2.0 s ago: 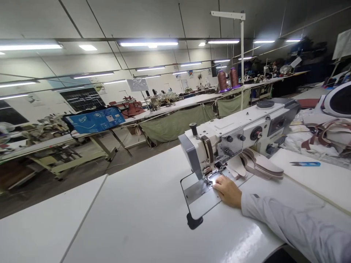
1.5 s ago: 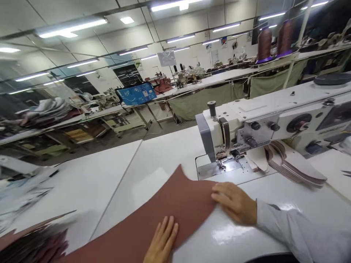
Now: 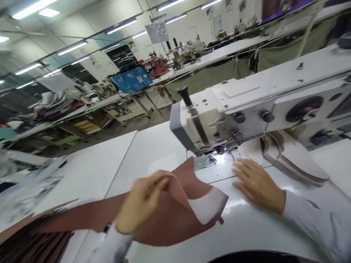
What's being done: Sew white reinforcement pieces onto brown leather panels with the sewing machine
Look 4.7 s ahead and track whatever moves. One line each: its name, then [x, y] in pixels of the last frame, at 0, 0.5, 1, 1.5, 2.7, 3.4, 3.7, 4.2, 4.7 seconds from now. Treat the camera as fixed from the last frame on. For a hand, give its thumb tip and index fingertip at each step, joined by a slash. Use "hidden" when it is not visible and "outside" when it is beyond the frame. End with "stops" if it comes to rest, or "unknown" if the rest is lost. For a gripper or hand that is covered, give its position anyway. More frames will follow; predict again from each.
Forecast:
brown leather panel: [162, 212] [152, 210] [170, 161] [168, 161] [171, 156] [174, 152] [174, 151] [174, 151] [174, 149]
curved white reinforcement piece: [207, 205] [159, 183] [185, 162] [191, 160] [194, 155] [195, 154] [195, 154] [196, 155] [200, 159]
left hand: [163, 179]/[172, 181] [176, 198]/[181, 197] [200, 182]/[207, 180] [199, 182]/[207, 180] [205, 176]/[211, 175] [208, 171]/[214, 171] [208, 169]/[213, 170] [208, 169]/[212, 169] [212, 169]/[214, 172]
right hand: [234, 183]/[230, 171] [218, 213]/[208, 209] [207, 192]/[200, 193] [207, 192]/[202, 194] [211, 184]/[207, 187] [212, 179]/[209, 182] [212, 178]/[209, 180] [211, 176]/[210, 181] [212, 190]/[203, 183]

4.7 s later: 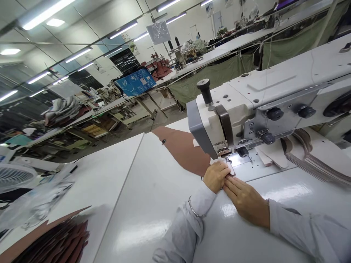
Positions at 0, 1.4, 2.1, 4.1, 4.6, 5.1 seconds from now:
curved white reinforcement piece: [215, 160] [202, 141] [202, 140] hidden hidden hidden
left hand: [230, 171]/[231, 174] [222, 167]/[227, 164] [220, 167]/[226, 163] unknown
right hand: [233, 194]/[221, 186] [237, 168]/[230, 167] [236, 168]/[231, 168] unknown

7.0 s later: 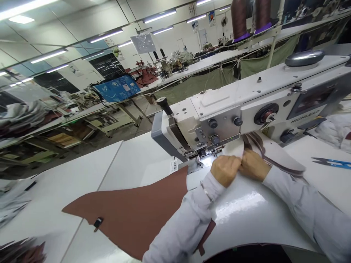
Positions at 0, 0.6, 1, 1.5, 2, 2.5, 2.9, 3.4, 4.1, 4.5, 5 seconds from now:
brown leather panel with barcode tag: [140, 212] [146, 226] [143, 197] [151, 174] [149, 173] [148, 173] [147, 173] [147, 170] [155, 162] stops
curved white reinforcement piece: [234, 149] [117, 206] [158, 179] [179, 169] [178, 168] [177, 168] [179, 167] [179, 164] [181, 160] stops
left hand: [233, 163]/[237, 165] [103, 231]/[112, 225] [166, 204]/[172, 195] [188, 191]/[196, 185] [188, 189]/[194, 183] [188, 190]/[195, 183] [188, 190]/[195, 183] [190, 188]/[197, 180] [194, 181]/[201, 175] [195, 180]/[201, 174] [195, 177]/[201, 173]
right hand: [236, 162]/[236, 158] [204, 258]/[190, 228] [199, 215]/[188, 211] [192, 198]/[189, 201] [193, 197]/[188, 200] [193, 197]/[188, 200] [193, 199]/[189, 201] [195, 195]/[192, 198] [197, 187]/[195, 192] [198, 186]/[196, 191] [196, 184]/[195, 189]

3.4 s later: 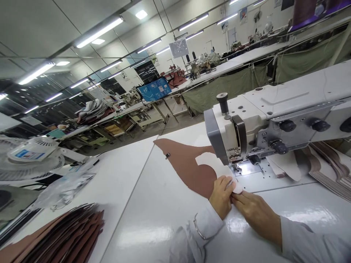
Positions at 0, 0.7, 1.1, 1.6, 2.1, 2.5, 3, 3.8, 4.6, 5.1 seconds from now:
brown leather panel with barcode tag: [189, 165] [196, 158] [197, 158] [196, 157] [197, 155] [199, 155] stops
curved white reinforcement piece: [217, 164] [219, 161] [220, 160] [220, 159] [220, 162] [225, 166] [227, 166] [224, 165] stops
left hand: [229, 192]/[237, 185] [234, 185]/[241, 180] [234, 184]/[241, 179] [234, 181]/[241, 177] [234, 179]/[240, 176] [239, 179]/[241, 182] [240, 181]/[240, 184] [241, 186]/[242, 183] stops
right hand: [238, 202]/[232, 204] [239, 193]/[235, 197] [240, 192]/[236, 197] [239, 190]/[236, 195] [238, 189]/[234, 193] [239, 206]/[228, 194] [239, 207]/[229, 195] [254, 193]/[244, 188] [256, 192]/[245, 185] [253, 190]/[244, 188]

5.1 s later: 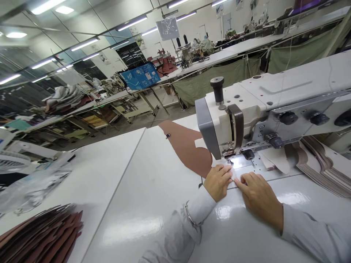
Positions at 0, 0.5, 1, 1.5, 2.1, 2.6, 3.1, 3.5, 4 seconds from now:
curved white reinforcement piece: [216, 159] [219, 161] [220, 162] [220, 162] [214, 158] [199, 137] [197, 136] [202, 139] [203, 140]
left hand: [231, 179]/[233, 177] [230, 179]/[233, 175] [230, 179]/[234, 176] [231, 178]/[235, 176] [229, 172]/[232, 172] [223, 164]/[227, 164] [222, 163]/[225, 164] [224, 166]/[226, 163] [218, 159]/[220, 159]
right hand: [245, 185]/[236, 183] [244, 186]/[234, 183] [243, 185]/[235, 184] [244, 184]/[236, 183] [244, 177]/[234, 177] [240, 169]/[233, 169] stops

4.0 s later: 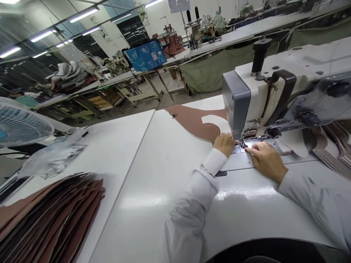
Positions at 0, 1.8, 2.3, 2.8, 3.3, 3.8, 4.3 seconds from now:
brown leather panel with barcode tag: [197, 124] [173, 228] [175, 204] [174, 204] [173, 202] [174, 203] [174, 205]
blue thread snips: hidden hidden hidden [283, 226] [272, 235] [271, 240] [274, 243]
left hand: [231, 141]/[232, 142] outside [233, 237]/[227, 240] [231, 243]/[228, 243] [230, 242]/[229, 244] [231, 245]/[231, 243] [231, 248]/[228, 247]
right hand: [254, 153]/[247, 151] [332, 192]/[329, 184] unknown

